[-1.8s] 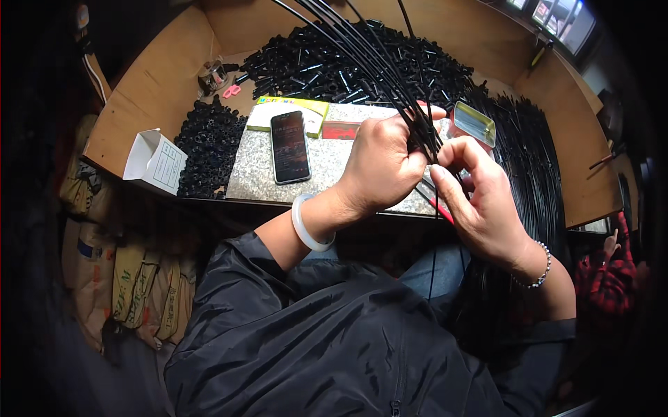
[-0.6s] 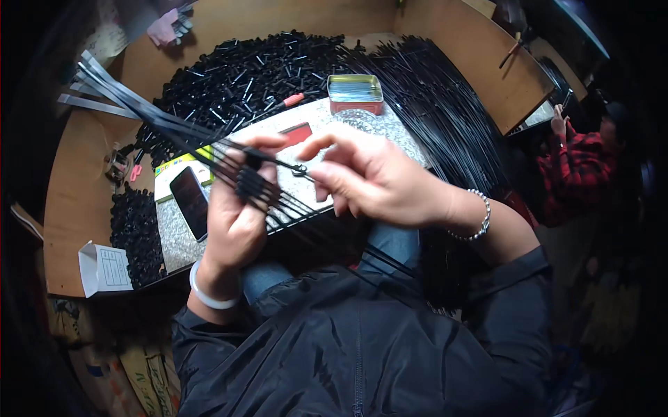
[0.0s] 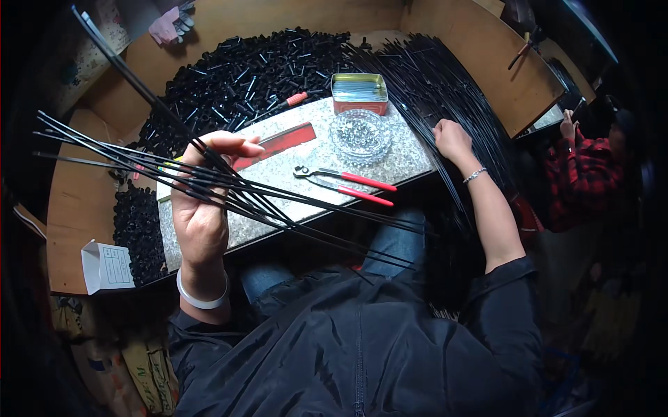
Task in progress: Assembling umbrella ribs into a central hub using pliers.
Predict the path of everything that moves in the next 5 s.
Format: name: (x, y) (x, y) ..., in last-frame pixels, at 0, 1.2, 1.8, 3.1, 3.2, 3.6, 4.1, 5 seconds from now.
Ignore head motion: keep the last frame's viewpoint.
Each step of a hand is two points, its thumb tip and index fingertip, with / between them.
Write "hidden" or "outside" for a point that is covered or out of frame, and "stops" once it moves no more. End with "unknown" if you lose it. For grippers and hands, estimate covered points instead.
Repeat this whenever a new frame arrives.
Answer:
bundle of black umbrella ribs: (207, 183) (249, 164) (265, 165) (299, 209) (297, 211) (288, 203) (285, 197) (285, 191)
single black umbrella rib: (430, 141) (467, 97) (279, 147) hidden hidden hidden hidden hidden
left hand: (231, 167)/(234, 128) (273, 160)/(268, 104) (274, 164)/(281, 120) (298, 230)/(307, 180) (307, 221)/(317, 202) (301, 232)/(328, 217) stops
right hand: (436, 129)/(440, 132) (485, 109)/(479, 119) (355, 203)/(347, 209) (327, 231)/(322, 227) (325, 235)/(323, 226) (359, 156)/(357, 149) (363, 95)/(365, 92) (283, 126)/(286, 125)

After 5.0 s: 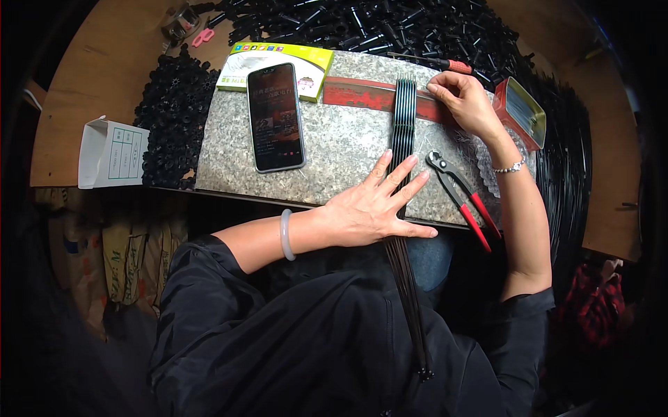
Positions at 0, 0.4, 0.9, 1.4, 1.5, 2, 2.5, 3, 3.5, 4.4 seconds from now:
thin metal wire: (424, 88) (424, 86) (422, 81) (424, 82) (423, 82) (423, 83) (423, 83) (420, 83) (417, 82) (406, 75)
right hand: (431, 87)/(432, 86) (433, 85)/(435, 83) (435, 83)/(434, 78) (436, 85)/(438, 86) (434, 87)/(437, 88) (434, 87)/(437, 89) (434, 87)/(437, 90) (431, 87)/(432, 84) (429, 86)/(428, 82) (411, 77)/(408, 73)

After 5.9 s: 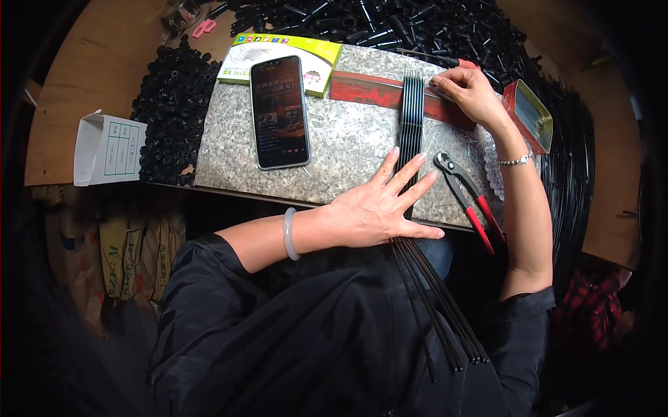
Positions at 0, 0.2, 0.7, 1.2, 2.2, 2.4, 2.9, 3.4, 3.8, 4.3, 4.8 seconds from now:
bundle of black umbrella ribs: (409, 162) (409, 160) (409, 159) (409, 160) (408, 178) (424, 217) (430, 265) (433, 261) (432, 260) (425, 264) (424, 262)
thin metal wire: hidden hidden hidden hidden hidden hidden (492, 315) (505, 310) (498, 305) (482, 314) (467, 316)
left hand: (409, 228)/(446, 231) (408, 228)/(447, 231) (409, 230)/(446, 231) (405, 231)/(449, 233) (411, 267)/(461, 244) (449, 310)/(502, 271) (458, 310)/(485, 295) (459, 303)/(485, 292) (459, 301)/(486, 290) (454, 312)/(479, 298) (453, 313)/(483, 296)
right hand: (435, 78)/(435, 84) (433, 76)/(434, 82) (429, 75)/(428, 77) (430, 76)/(424, 73) (521, 115)/(524, 111) (532, 108)/(534, 106) (510, 317)/(520, 318) (520, 317)/(532, 318) (513, 313)/(524, 314) (496, 320)/(506, 314) (491, 321)/(498, 321)

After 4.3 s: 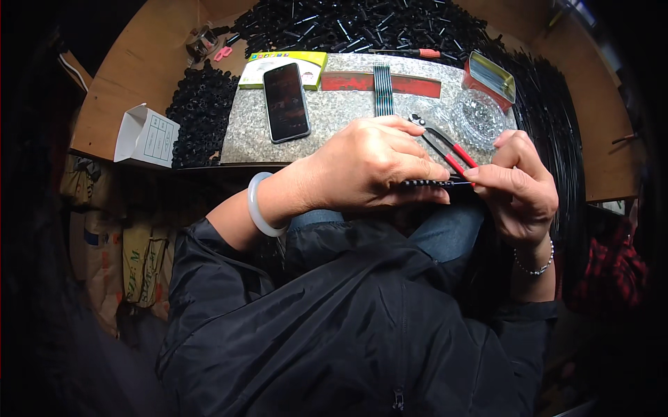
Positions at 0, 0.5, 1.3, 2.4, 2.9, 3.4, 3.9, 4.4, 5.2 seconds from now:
bundle of black umbrella ribs: (388, 151) (388, 151) (391, 170) hidden (419, 202) (402, 274) (413, 259) (411, 258) (396, 280)
thin metal wire: hidden hidden hidden hidden hidden (428, 180) (438, 171) (439, 170) (427, 181)
thin metal wire: (451, 182) (437, 185) (452, 189) hidden hidden (431, 189) (440, 178) (441, 177) (431, 191)
left hand: (432, 199)/(447, 176) (433, 203)/(451, 175) (375, 202)/(422, 138) (435, 253)/(465, 220) (499, 211)/(481, 95) (429, 135)/(436, 101) (361, 25)/(353, 25) (377, 32)/(383, 23) (375, 142)/(383, 148)
right hand: (472, 193)/(471, 171) (468, 196)/(462, 173) (428, 229)/(445, 136) (418, 197)/(422, 186) (398, 229)/(383, 214) (423, 189)/(404, 198) (431, 180)/(411, 194) (434, 179)/(413, 191) (419, 206)/(410, 208)

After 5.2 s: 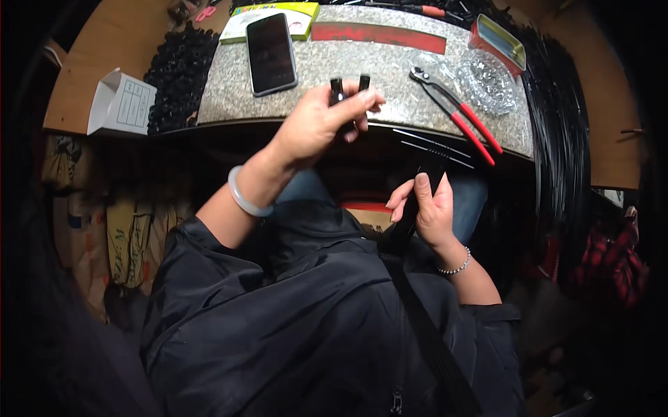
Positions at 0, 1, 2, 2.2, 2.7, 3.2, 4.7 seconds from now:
thin metal wire: (432, 143) (420, 155) (418, 153) (419, 153) (422, 153) (420, 154) (415, 151)
thin metal wire: (436, 154) (418, 164) (417, 163) stops
short black plastic hub: (364, 85) (395, 133) (397, 133) (399, 136) (398, 141) stops
long black plastic runner hub: (336, 94) (359, 130) (360, 133) (360, 135) (341, 149) (348, 151) (356, 139)
left hand: (373, 92)/(382, 101) (389, 137)/(406, 117) (396, 139)/(403, 143) (396, 144)/(405, 146) (369, 144)/(397, 140) (397, 163)/(399, 137) (392, 160)/(394, 155)
right hand: (423, 171)/(411, 173) (406, 187)/(394, 186) (403, 188)/(389, 184) unknown

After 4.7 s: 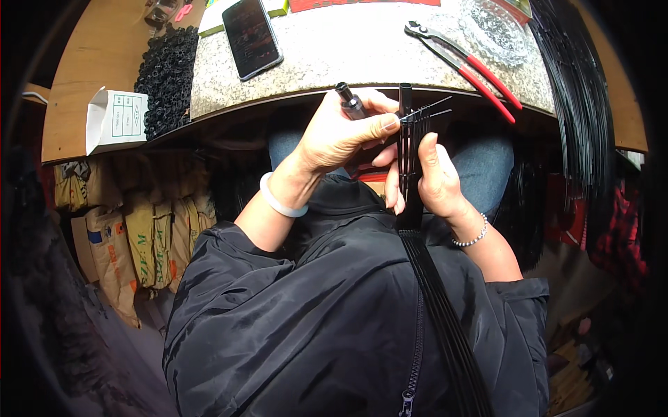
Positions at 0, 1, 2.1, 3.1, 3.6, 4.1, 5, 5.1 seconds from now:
bundle of black umbrella ribs: (410, 231) (406, 231) (409, 227) (405, 227) (416, 208) (416, 100) (378, 117) (378, 118)
long black plastic runner hub: (352, 103) (397, 66) (392, 73) (427, 86) (450, 115) (411, 16) (394, 32) (394, 33)
left hand: (397, 121)/(399, 116) (393, 50)/(413, 52) (394, 91)/(412, 90) (413, 127)/(427, 97) (417, 137)/(431, 115) (361, 27)/(394, 21) (391, 71)/(391, 46) (396, 72)/(395, 51)
right hand: (435, 131)/(380, 164) (426, 127)/(398, 177) (426, 128)/(396, 179) (443, 131)/(411, 179) (456, 159)/(403, 188) (429, 73)/(393, 114) (405, 98)/(395, 90) (403, 94)/(393, 87)

